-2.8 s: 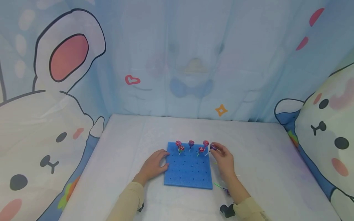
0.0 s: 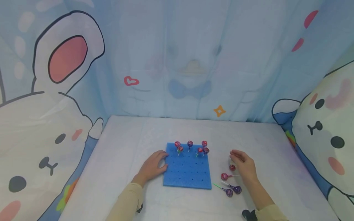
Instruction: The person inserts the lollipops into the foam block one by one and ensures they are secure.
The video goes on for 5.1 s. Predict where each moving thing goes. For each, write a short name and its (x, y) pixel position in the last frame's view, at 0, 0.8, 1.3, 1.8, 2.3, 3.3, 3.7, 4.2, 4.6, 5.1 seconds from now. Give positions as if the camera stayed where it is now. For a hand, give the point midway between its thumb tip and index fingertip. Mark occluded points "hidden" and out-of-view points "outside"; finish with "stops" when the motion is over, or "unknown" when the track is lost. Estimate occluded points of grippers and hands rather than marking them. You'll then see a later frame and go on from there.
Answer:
red lollipop with yellow stick: (232, 168) (230, 166) (224, 157) (201, 154) (194, 154) (184, 155) (186, 155) stops
right hand: (240, 151) (238, 163) (231, 154) (209, 152) (201, 152) (191, 154) (194, 153) (197, 152) (208, 159) (232, 162)

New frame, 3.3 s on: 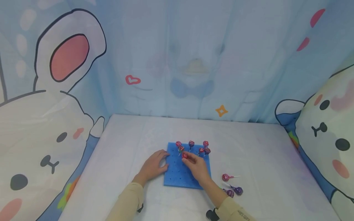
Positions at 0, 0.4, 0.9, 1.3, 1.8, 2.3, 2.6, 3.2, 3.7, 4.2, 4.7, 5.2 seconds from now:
pink lollipop with white stick: (226, 177) (226, 177) (226, 177) (226, 177) (226, 177) (226, 176) (226, 175) (222, 162) (214, 156) (210, 154) (209, 156) (208, 158)
right hand: (193, 154) (195, 153) (199, 153) (209, 159) (233, 163) (231, 173) (230, 173) (229, 158) (223, 153) (218, 152) (217, 154) (216, 156)

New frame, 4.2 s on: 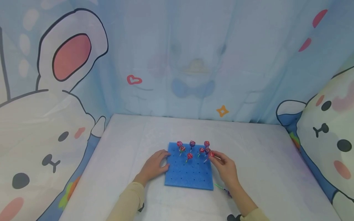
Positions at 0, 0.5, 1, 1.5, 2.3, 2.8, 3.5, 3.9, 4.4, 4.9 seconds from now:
dark purple lollipop with white stick: (240, 192) (240, 192) (240, 192) (240, 192) (240, 192) (240, 192) (237, 179) (223, 169) (204, 165) (196, 163)
right hand: (219, 153) (218, 154) (217, 156) (217, 156) (229, 166) (240, 181) (243, 177) (229, 167) (211, 161) (202, 160)

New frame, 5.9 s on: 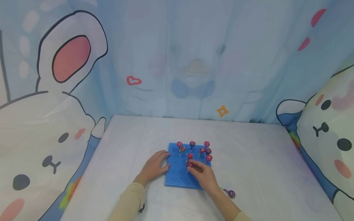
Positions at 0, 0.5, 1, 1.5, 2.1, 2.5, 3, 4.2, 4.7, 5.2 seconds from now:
purple lollipop with green stick: (231, 194) (231, 194) (231, 194) (231, 193) (231, 192) (231, 191) (232, 193) (208, 164) (206, 163) (200, 169)
right hand: (197, 162) (197, 163) (200, 163) (213, 170) (228, 184) (231, 188) (234, 190) (214, 162) (212, 163) (208, 165)

